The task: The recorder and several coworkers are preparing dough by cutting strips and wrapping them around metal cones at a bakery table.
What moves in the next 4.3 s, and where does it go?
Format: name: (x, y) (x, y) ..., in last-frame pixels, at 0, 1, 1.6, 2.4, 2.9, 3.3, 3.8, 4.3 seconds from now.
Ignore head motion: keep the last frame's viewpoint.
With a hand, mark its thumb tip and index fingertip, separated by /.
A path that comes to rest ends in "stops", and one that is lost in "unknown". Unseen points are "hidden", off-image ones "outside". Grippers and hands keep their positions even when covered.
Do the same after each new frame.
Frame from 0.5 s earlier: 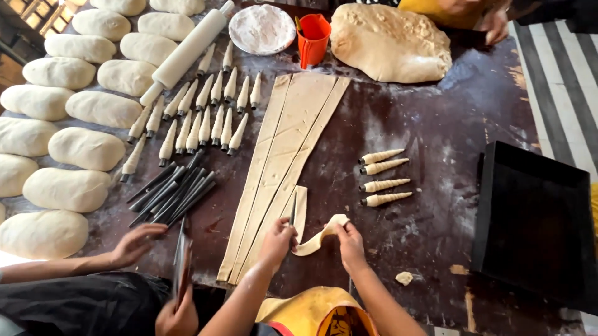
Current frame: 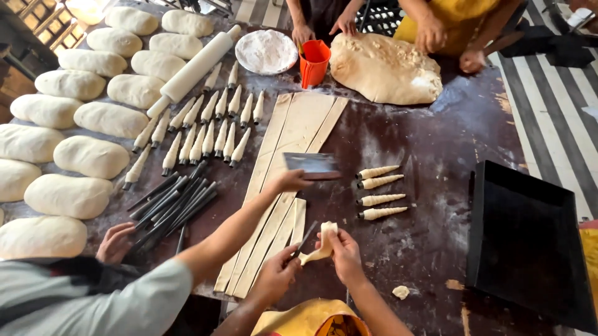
dark metal cone mold: (305, 239) (318, 260) (324, 257) (311, 254) (308, 249) (306, 244) (303, 239) (302, 236)
long dough strip: (317, 252) (307, 254) (310, 255) (322, 245) (329, 243) (326, 235) (322, 232) (324, 230)
left hand: (297, 260)/(296, 246) (307, 272)/(317, 270) (307, 272)/(318, 269) (304, 265)/(306, 255) (287, 252)/(289, 251) (287, 246)/(290, 248) (283, 241)/(287, 242) (284, 236)/(289, 237)
right hand: (334, 230)/(326, 229) (336, 243)/(328, 240) (340, 244)/(329, 240) (328, 245)/(320, 241) (326, 245)/(319, 238) (318, 240)/(312, 233) (308, 241)/(305, 232) (309, 239)/(305, 229)

